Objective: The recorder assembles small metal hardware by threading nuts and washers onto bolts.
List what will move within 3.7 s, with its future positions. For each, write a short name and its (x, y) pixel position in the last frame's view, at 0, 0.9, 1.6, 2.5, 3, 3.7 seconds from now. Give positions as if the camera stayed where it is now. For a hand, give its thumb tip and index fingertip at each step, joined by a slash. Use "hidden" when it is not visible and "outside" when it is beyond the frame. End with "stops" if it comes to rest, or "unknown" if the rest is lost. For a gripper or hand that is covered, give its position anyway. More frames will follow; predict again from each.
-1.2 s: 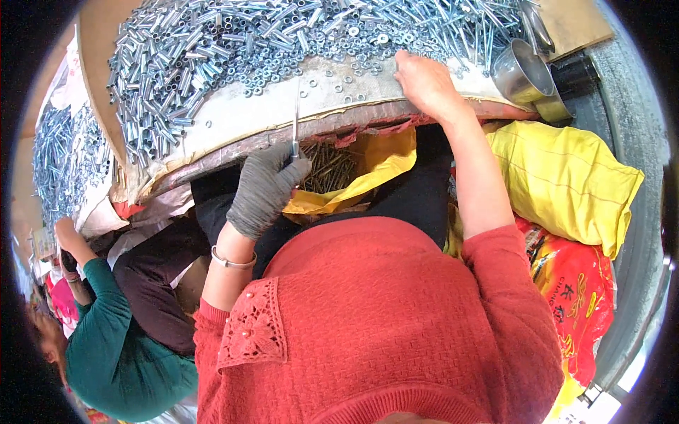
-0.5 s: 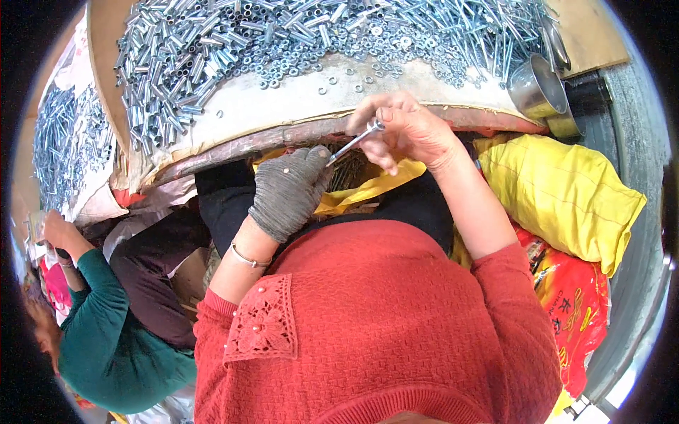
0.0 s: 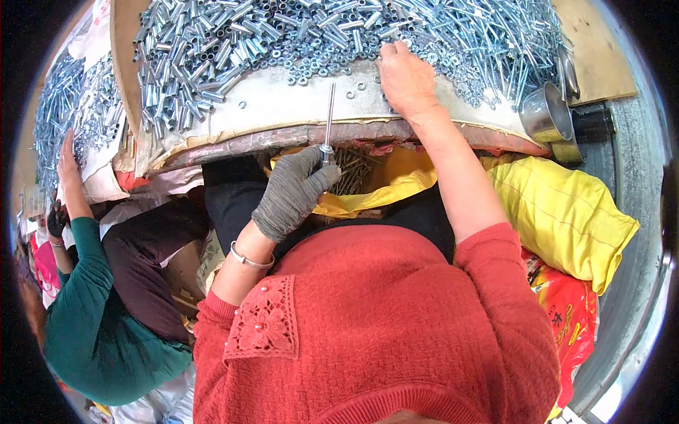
long silver bolt: (329, 122) (383, 148) (281, 68) (384, 126) (389, 162) hidden
flat silver washer: (327, 149) (360, 170) (283, 111) (358, 150) (358, 184) hidden
small silver ring washer: hidden (404, 134) (283, 99) (362, 144) hidden hidden
silver metal sleeve: hidden hidden hidden (407, 108) (412, 151) hidden
left hand: (336, 170)/(325, 176) (356, 186)/(348, 177) (304, 125)/(300, 131) (364, 162)/(352, 159) (361, 192)/(349, 190) (317, 138)/(325, 137)
right hand: (378, 64)/(385, 57) (406, 132)/(408, 126) (403, 119)/(343, 110) (375, 111)/(374, 130) (383, 170)/(381, 181) (479, 40)/(479, 39)

